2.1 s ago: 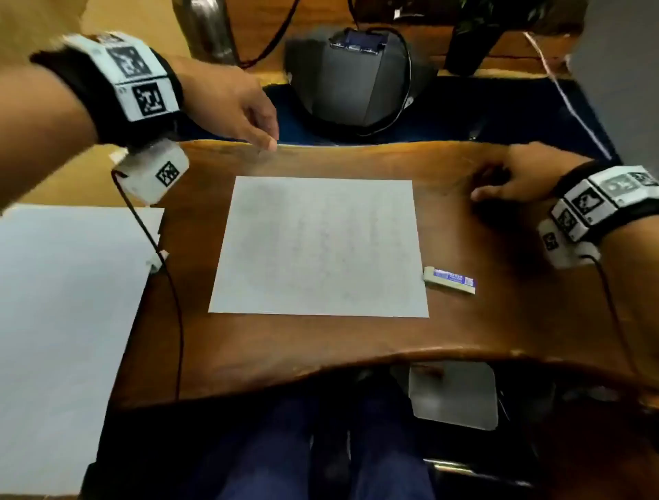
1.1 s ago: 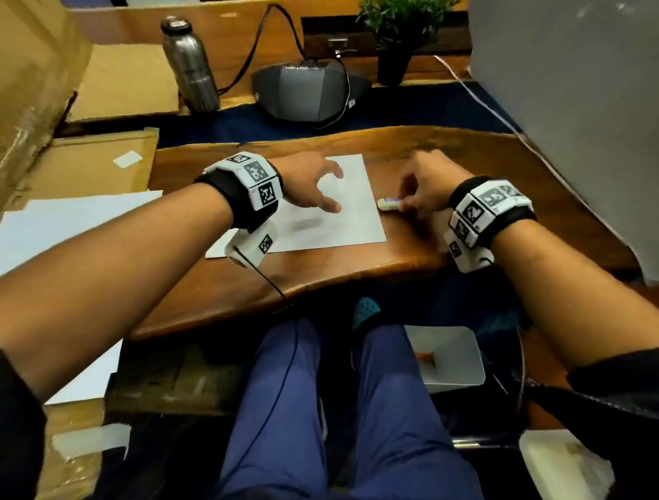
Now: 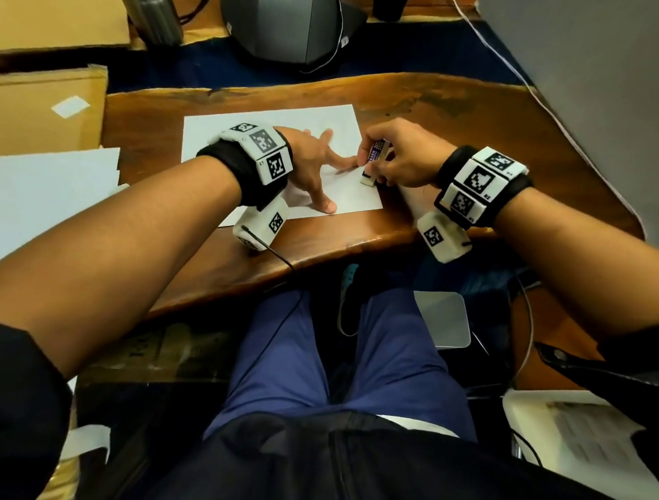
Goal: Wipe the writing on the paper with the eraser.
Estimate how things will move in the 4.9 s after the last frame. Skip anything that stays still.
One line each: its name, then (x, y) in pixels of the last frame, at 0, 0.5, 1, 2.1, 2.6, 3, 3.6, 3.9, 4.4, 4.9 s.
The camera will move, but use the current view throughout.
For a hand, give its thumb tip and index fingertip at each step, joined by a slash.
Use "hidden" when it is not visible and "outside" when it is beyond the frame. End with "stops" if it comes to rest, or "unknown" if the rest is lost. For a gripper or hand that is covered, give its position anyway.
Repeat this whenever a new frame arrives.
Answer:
white sheet of paper with faint writing: (276, 163) (276, 162) (276, 161) (276, 161) (277, 160) (276, 162) (277, 161) (277, 162) (292, 162) (291, 160)
white eraser with blue sleeve: (375, 162) (367, 178) (366, 183) (357, 176) (363, 156) (355, 166) (356, 154) (354, 152) (367, 142) (360, 169)
left hand: (335, 211)/(354, 158) (333, 210)/(350, 162) (334, 210)/(350, 162) (333, 213)/(348, 160) (332, 213)/(348, 151) (332, 212)/(347, 151) (331, 212)/(349, 142) (331, 216)/(349, 145) (338, 216)/(354, 138) (331, 217)/(363, 143)
right hand: (366, 167)/(361, 163) (360, 184)/(354, 181) (360, 190)/(355, 187) (352, 186)/(346, 181) (356, 167)/(349, 163) (352, 173)/(344, 166) (347, 160)/(348, 151) (346, 158)/(347, 146) (361, 144)/(361, 142) (353, 174)/(351, 169)

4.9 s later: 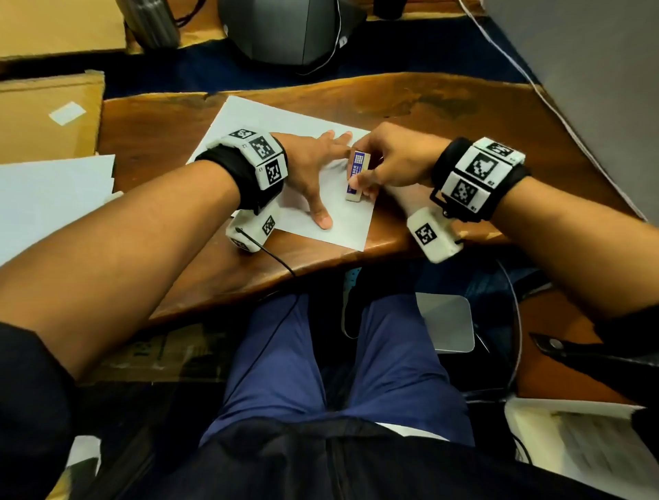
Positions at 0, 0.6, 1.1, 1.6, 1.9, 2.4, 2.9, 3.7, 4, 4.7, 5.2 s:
white sheet of paper with faint writing: (287, 166) (289, 170) (318, 151) (319, 151) (316, 152) (319, 151) stops
white eraser with blue sleeve: (357, 175) (370, 155) (395, 155) (373, 173) (353, 195) (357, 189) (377, 171) (382, 168) (405, 156) (403, 146) (376, 172)
left hand: (327, 224)/(361, 148) (329, 224)/(360, 154) (345, 204)/(364, 152) (335, 221)/(364, 153) (336, 225)/(366, 157) (337, 224)/(367, 157) (333, 226)/(370, 152) (332, 224)/(373, 149) (332, 220)/(373, 155) (350, 213)/(383, 148) (350, 214)/(378, 148)
right hand: (349, 181)/(348, 175) (360, 161)/(363, 155) (383, 158)/(389, 145) (362, 178)/(368, 169) (349, 201)/(357, 200) (353, 195)/(359, 191) (369, 176)/(375, 170) (373, 174)/(377, 171) (395, 160)/(399, 159) (384, 152)/(393, 153) (365, 179)/(373, 174)

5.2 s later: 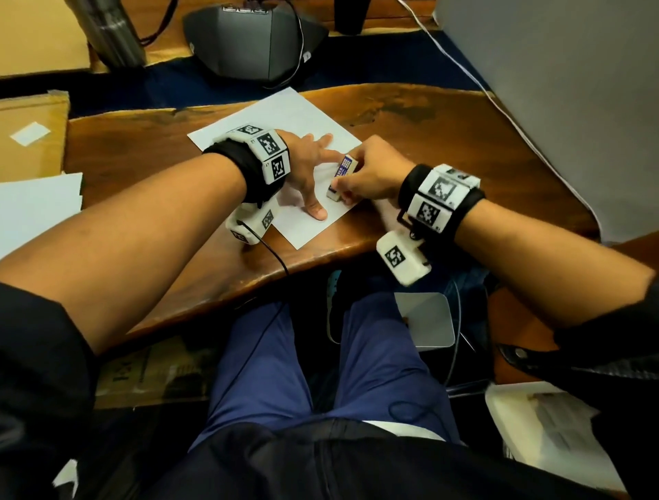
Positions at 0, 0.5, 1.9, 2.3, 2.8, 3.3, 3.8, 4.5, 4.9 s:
white eraser with blue sleeve: (343, 176) (369, 155) (379, 156) (386, 152) (387, 141) (368, 155) (395, 137) (377, 153) (379, 134)
left hand: (321, 218)/(344, 154) (320, 220)/(350, 153) (342, 207)/(356, 147) (343, 208)/(357, 147) (344, 207)/(358, 146) (343, 208)/(356, 147) (344, 208)/(357, 147) (344, 208)/(354, 146) (342, 208)/(348, 140)
right hand: (333, 184)/(341, 179) (354, 163)/(361, 161) (366, 167)/(374, 162) (374, 159)/(383, 153) (373, 149)/(384, 141) (361, 163)/(370, 160) (381, 145)/(396, 131) (367, 161)/(374, 154) (363, 141)/(377, 125)

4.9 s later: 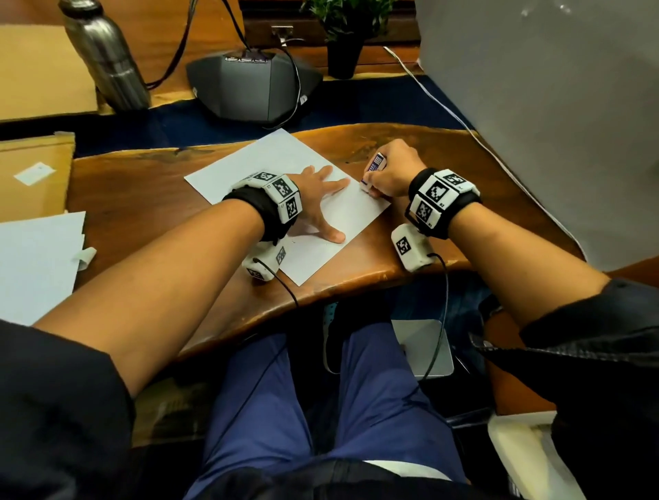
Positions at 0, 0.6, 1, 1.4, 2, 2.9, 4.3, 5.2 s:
white sheet of paper with faint writing: (288, 197) (284, 213) (292, 219) stops
white eraser with blue sleeve: (374, 171) (370, 174) (356, 166) (349, 169) (353, 168) (347, 167) (338, 189) (341, 188)
left hand: (340, 243)/(345, 177) (342, 232)/(328, 174) (317, 237)/(332, 178) (316, 239)/(333, 174) stops
right hand: (359, 178)/(371, 163) (363, 180)/(373, 160) (346, 174)/(356, 165) (342, 175)/(353, 166) (340, 177)/(352, 169) (336, 177)/(348, 167) (333, 195)/(337, 192) (335, 194)/(340, 191)

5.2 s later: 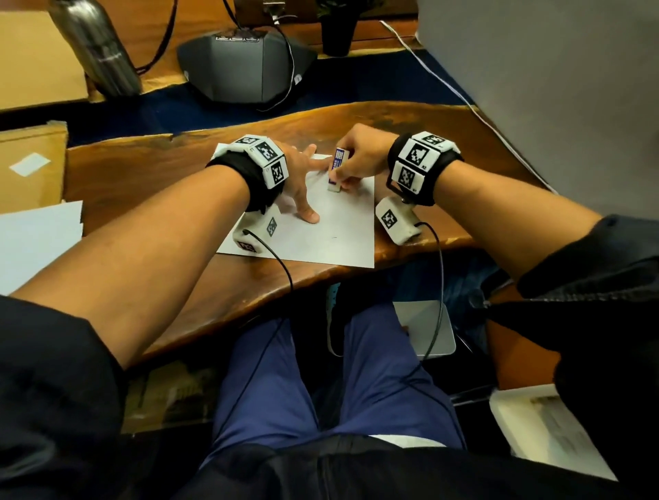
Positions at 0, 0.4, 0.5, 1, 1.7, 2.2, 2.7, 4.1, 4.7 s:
white sheet of paper with faint writing: (288, 201) (288, 201) (290, 202) (289, 202) (291, 191) stops
white eraser with blue sleeve: (338, 169) (343, 150) (334, 168) (343, 154) (340, 147) (336, 166) (335, 175) stops
right hand: (332, 176)/(337, 172) (333, 161)/(340, 154) (329, 175)/(334, 171) (335, 163)/(340, 157) (336, 161)/(339, 154) (332, 178)/(335, 171) (331, 181)/(334, 175) stops

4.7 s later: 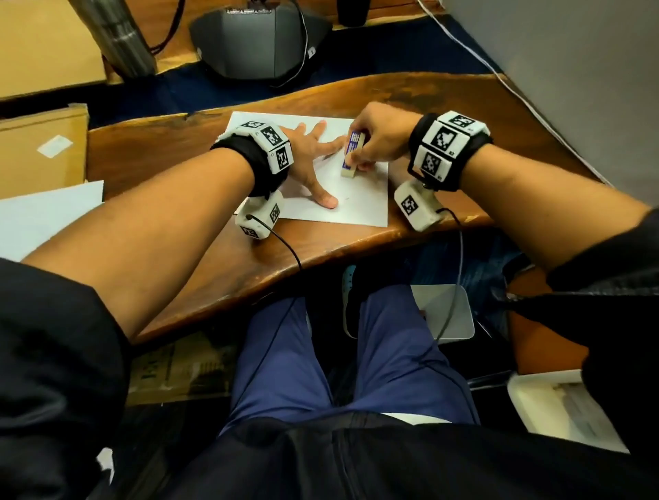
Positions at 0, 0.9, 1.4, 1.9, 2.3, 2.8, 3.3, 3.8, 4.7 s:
white sheet of paper with faint writing: (304, 165) (310, 153) (309, 153) (308, 152) (308, 152) (309, 150) (309, 152) (305, 161) (301, 184)
white eraser with blue sleeve: (353, 154) (348, 166) (355, 155) (348, 172) (351, 165) (358, 126) (362, 151) (376, 132) (376, 128)
left hand: (336, 207)/(342, 139) (335, 202)/(342, 145) (335, 202)/(343, 138) (335, 203)/(344, 136) (336, 204)/(344, 137) (334, 203)/(343, 137) (331, 201)/(339, 134) (323, 199)/(327, 145) (330, 197)/(354, 136)
right hand: (348, 161)/(352, 155) (342, 173)/(346, 166) (347, 163)/(352, 157) (343, 182)/(347, 174) (345, 171)/(349, 166) (348, 136)/(353, 132) (354, 159)/(359, 154) (369, 139)/(373, 128) (368, 137)/(373, 134)

